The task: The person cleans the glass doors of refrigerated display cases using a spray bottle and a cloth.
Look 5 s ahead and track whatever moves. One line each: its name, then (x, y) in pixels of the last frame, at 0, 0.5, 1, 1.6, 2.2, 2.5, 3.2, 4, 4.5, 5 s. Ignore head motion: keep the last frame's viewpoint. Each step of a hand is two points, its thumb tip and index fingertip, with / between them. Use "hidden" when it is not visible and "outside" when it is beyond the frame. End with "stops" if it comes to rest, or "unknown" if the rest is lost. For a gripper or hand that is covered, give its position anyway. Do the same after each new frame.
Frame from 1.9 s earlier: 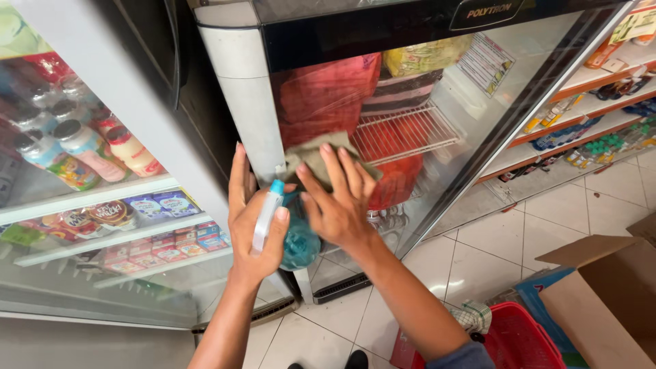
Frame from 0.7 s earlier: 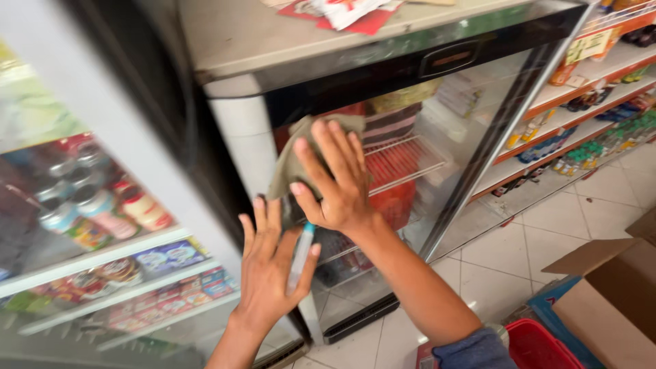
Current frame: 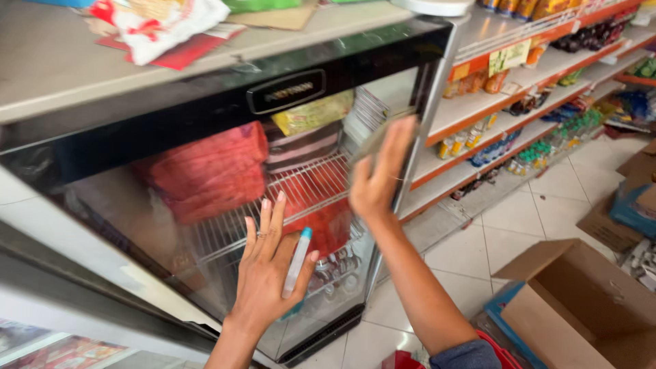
blue spray bottle with white head: (296, 272) (310, 271) (309, 264) (194, 348) (184, 348) (216, 324) (309, 289) (311, 284) (268, 340) (223, 355)
olive-grey cleaning cloth: (379, 149) (393, 110) (406, 115) (143, 217) (229, 208) (163, 218) (382, 173) (392, 153) (215, 221) (250, 257)
left hand: (314, 254)/(302, 237) (327, 256)/(316, 235) (325, 252)/(316, 232) (188, 324)/(176, 304) (185, 312)/(172, 296) (225, 301)/(207, 290) (321, 277)/(311, 258) (321, 270)/(309, 253) (269, 316)/(259, 302) (221, 325)/(208, 313)
right hand: (367, 155)/(394, 121) (375, 131)/(396, 93) (387, 127)/(422, 92) (115, 265)/(88, 221) (213, 221)/(202, 209) (161, 240)/(127, 220) (371, 184)/(395, 155) (373, 168)/(399, 135) (194, 265)/(179, 226) (241, 287)/(222, 267)

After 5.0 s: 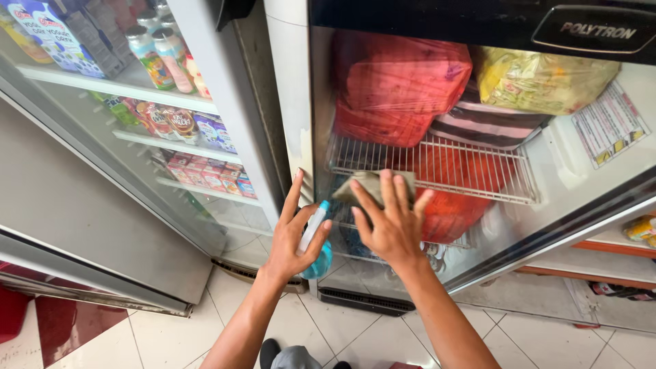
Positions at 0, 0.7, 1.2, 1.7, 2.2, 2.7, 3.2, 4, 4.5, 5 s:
blue spray bottle with white head: (315, 244) (318, 222) (360, 221) (425, 232) (459, 243) (410, 249) (315, 234) (349, 250) (413, 253) (427, 245)
olive-grey cleaning cloth: (375, 191) (358, 83) (430, 96) outside outside (551, 150) (339, 131) (381, 155) (601, 196) (549, 190)
left hand: (327, 222)/(323, 207) (335, 205)/(330, 187) (381, 208)/(375, 184) (450, 230)/(450, 207) (487, 242)/(486, 219) (426, 237)/(428, 219) (324, 208)/(318, 190) (367, 233)/(363, 213) (433, 252)/(435, 230) (448, 243)/(447, 223)
right hand: (351, 209)/(352, 183) (343, 98)/(329, 65) (416, 111)/(422, 77) (651, 162)/outside outside (515, 158)/(581, 133) (325, 142)/(321, 110) (369, 167)/(366, 140) (579, 194)/(654, 180) (517, 199)/(584, 176)

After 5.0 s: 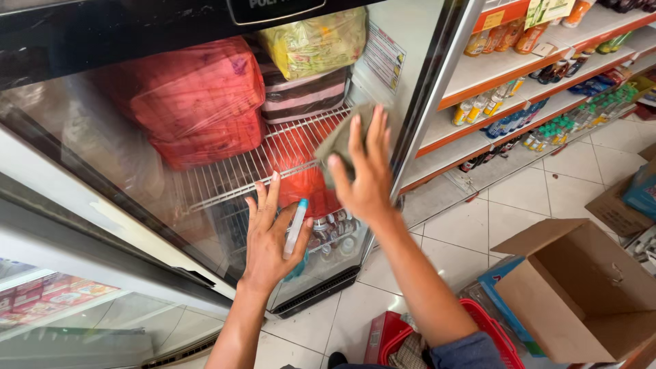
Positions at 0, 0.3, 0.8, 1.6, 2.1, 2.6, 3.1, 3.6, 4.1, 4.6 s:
blue spray bottle with white head: (295, 236) (298, 237) (333, 237) (276, 256) (290, 264) (283, 270) (201, 298) (188, 280) (195, 272) hidden
olive-grey cleaning cloth: (348, 138) (410, 116) (429, 182) (310, 164) (364, 139) (380, 151) (199, 226) (196, 196) (286, 169) (188, 202)
left hand: (310, 223)/(301, 206) (313, 224)/(304, 207) (343, 208)/(341, 202) (267, 235)/(261, 224) (295, 246)/(287, 235) (281, 252)/(274, 239) (193, 279)/(177, 266) (191, 260)/(178, 244) (204, 257)/(190, 245) (238, 250)/(204, 224)
right hand: (335, 158)/(362, 116) (393, 127)/(424, 90) (428, 186)/(440, 166) (293, 187)/(320, 143) (349, 152)/(336, 136) (362, 158)/(393, 129) (183, 268)/(176, 220) (172, 237)/(158, 193) (281, 169)/(315, 138) (165, 253)/(174, 198)

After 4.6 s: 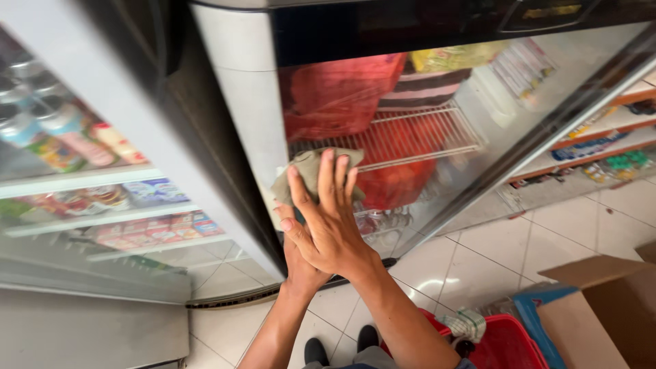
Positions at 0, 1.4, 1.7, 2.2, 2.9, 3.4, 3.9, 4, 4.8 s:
blue spray bottle with white head: hidden (424, 244) (351, 265) (303, 274) (305, 275) (302, 286) (301, 286) (304, 283) (309, 276)
olive-grey cleaning cloth: (316, 174) (502, 158) (400, 178) (325, 222) (330, 218) (319, 210) (362, 201) (362, 193) (330, 211)
left hand: (343, 230)/(318, 198) (435, 236)/(430, 218) (355, 252)/(344, 237) (309, 264)/(298, 244) (315, 258)/(303, 236) (306, 262)/(301, 248) (309, 259)/(303, 246) (310, 260)/(306, 248) (293, 257)/(293, 242)
right hand: (287, 222)/(302, 167) (478, 167)/(516, 145) (364, 217)/(391, 170) (309, 259)/(297, 232) (317, 242)/(310, 220) (310, 244)/(324, 189) (342, 219)/(362, 186) (339, 212)/(366, 177) (315, 239)/(331, 197)

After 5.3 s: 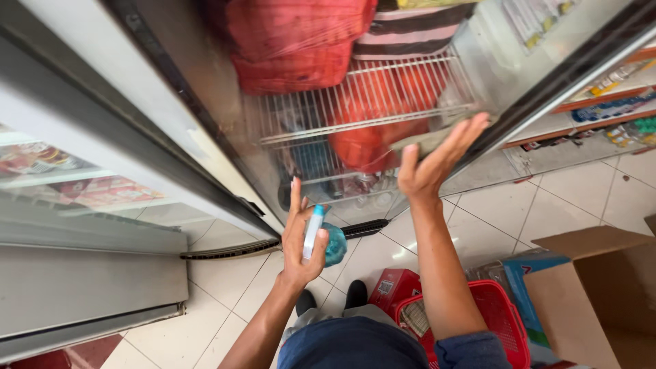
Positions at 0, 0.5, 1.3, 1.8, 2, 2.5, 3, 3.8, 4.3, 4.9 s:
blue spray bottle with white head: (323, 240) (349, 243) (414, 241) (372, 241) (368, 244) (356, 251) (313, 247) (274, 251) (285, 249) (350, 243)
olive-grey cleaning cloth: (436, 140) (389, 175) (505, 196) (465, 182) (469, 143) (477, 147) (399, 158) (358, 181) (314, 196) (455, 174)
left hand: (321, 228)/(321, 209) (348, 224)/(350, 210) (433, 209)/(433, 204) (379, 211)/(381, 208) (374, 215)/(375, 210) (363, 226)/(366, 219) (308, 229)/(309, 217) (261, 228)/(264, 214) (283, 240)/(276, 222) (362, 237)/(357, 218)
right hand: (408, 146)/(457, 123) (373, 187)/(410, 158) (533, 199)/(546, 184) (495, 191)/(496, 185) (460, 167)/(494, 134) (461, 154)/(502, 136) (366, 165)/(417, 143) (336, 198)/(345, 171) (300, 219)/(294, 196) (449, 176)/(486, 166)

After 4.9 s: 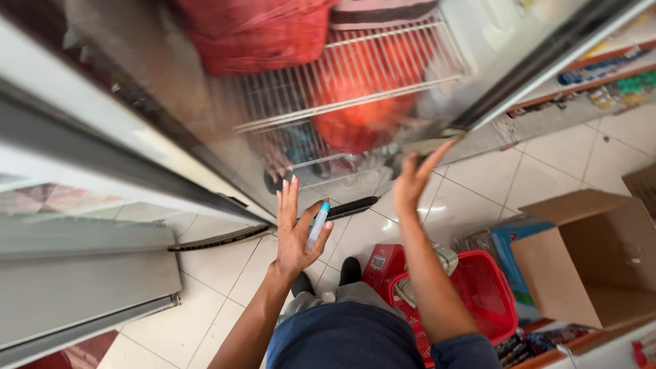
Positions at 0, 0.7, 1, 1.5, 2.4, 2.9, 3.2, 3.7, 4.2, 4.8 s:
blue spray bottle with white head: (318, 228) (352, 230) (351, 230) (332, 232) (254, 245) (254, 243) (254, 248) (265, 247) (300, 238) (341, 233)
olive-grey cleaning cloth: (422, 149) (428, 143) (375, 166) (398, 164) (320, 186) (295, 180) (322, 185) (291, 188) (406, 148) (393, 157)
left hand: (329, 221)/(323, 202) (362, 222)/(359, 197) (359, 221)/(353, 193) (339, 222)/(333, 197) (239, 229)/(239, 209) (233, 228)/(233, 200) (233, 229)/(234, 206) (259, 233)/(258, 215) (301, 229)/(298, 209) (344, 222)/(340, 203)
right hand: (416, 152)/(454, 138) (422, 147)/(458, 129) (364, 192)/(379, 156) (393, 170)/(420, 151) (302, 216)/(292, 193) (271, 202)/(257, 185) (308, 210)/(297, 190) (279, 217)/(266, 192) (387, 157)/(428, 141) (367, 188)/(406, 137)

